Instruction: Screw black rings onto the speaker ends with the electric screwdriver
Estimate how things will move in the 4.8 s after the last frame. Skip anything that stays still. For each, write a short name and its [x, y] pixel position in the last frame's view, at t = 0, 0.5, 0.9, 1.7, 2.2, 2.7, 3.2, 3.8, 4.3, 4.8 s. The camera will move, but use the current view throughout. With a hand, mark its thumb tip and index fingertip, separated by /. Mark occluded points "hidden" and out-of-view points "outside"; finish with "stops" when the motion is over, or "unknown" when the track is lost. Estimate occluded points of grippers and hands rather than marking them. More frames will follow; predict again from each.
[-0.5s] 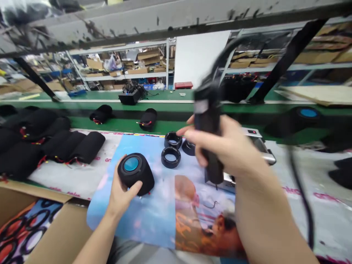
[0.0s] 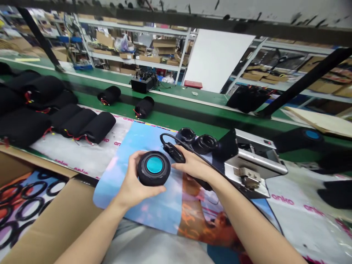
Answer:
black electric screwdriver: [184, 161] [208, 176] [222, 201] [196, 161] [215, 204] [220, 208] [246, 214] [234, 193] [235, 196] [230, 186]
black speaker with blue end: [153, 169] [169, 174] [188, 196] [181, 192] [168, 177] [180, 181] [185, 184] [198, 187] stops
black plastic ring: [194, 149] [194, 149] [194, 149] [195, 166] [212, 201] [216, 199] [227, 196] [201, 185] [197, 185] [198, 183]
left hand: [165, 185]/[145, 154] [184, 188]/[159, 155] [185, 232]/[171, 168] [186, 213]/[164, 153] [180, 196]/[164, 156] [196, 206]/[175, 156] [200, 207]/[183, 164] [215, 221]/[192, 163] [214, 222]/[196, 168] [220, 235]/[200, 163]
right hand: [173, 165]/[170, 146] [196, 181]/[193, 159] [193, 221]/[194, 179] [188, 170]/[196, 155] [218, 221]/[212, 186] [212, 218]/[212, 190] [216, 207]/[228, 191] [203, 205]/[206, 171] [200, 204]/[212, 173] [199, 209]/[204, 174]

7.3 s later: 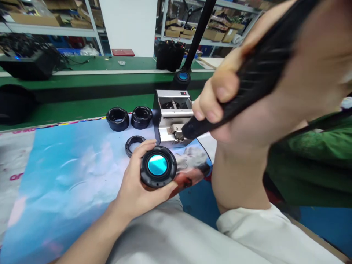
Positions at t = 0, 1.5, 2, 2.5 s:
left hand: [175, 178]/[155, 145] [181, 180]/[145, 133] [180, 177]/[146, 141] [175, 178]/[152, 144]

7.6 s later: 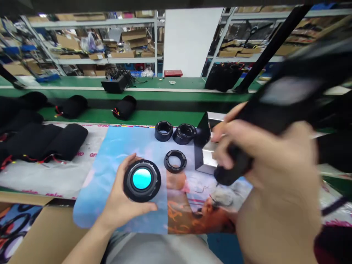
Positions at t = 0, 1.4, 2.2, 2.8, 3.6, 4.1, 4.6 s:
black electric screwdriver: [272, 110] [176, 170] [177, 170] [181, 178] outside outside hidden
black speaker with blue end: [142, 180] [151, 181] [151, 182] [151, 184] [195, 186] [200, 185] [200, 185]
black plastic ring: [175, 161] [148, 181] [151, 181] [150, 183] [197, 185] [202, 184] [201, 185]
left hand: [157, 204]/[133, 156] [163, 211]/[150, 161] [166, 214]/[151, 161] [169, 224]/[151, 156] [207, 206]/[195, 163] [215, 209]/[203, 164] [216, 209]/[201, 163]
right hand: [200, 133]/[204, 135] [156, 201]/[155, 159] [159, 198]/[158, 159] [154, 202]/[159, 168] [350, 99]/[298, 121] unknown

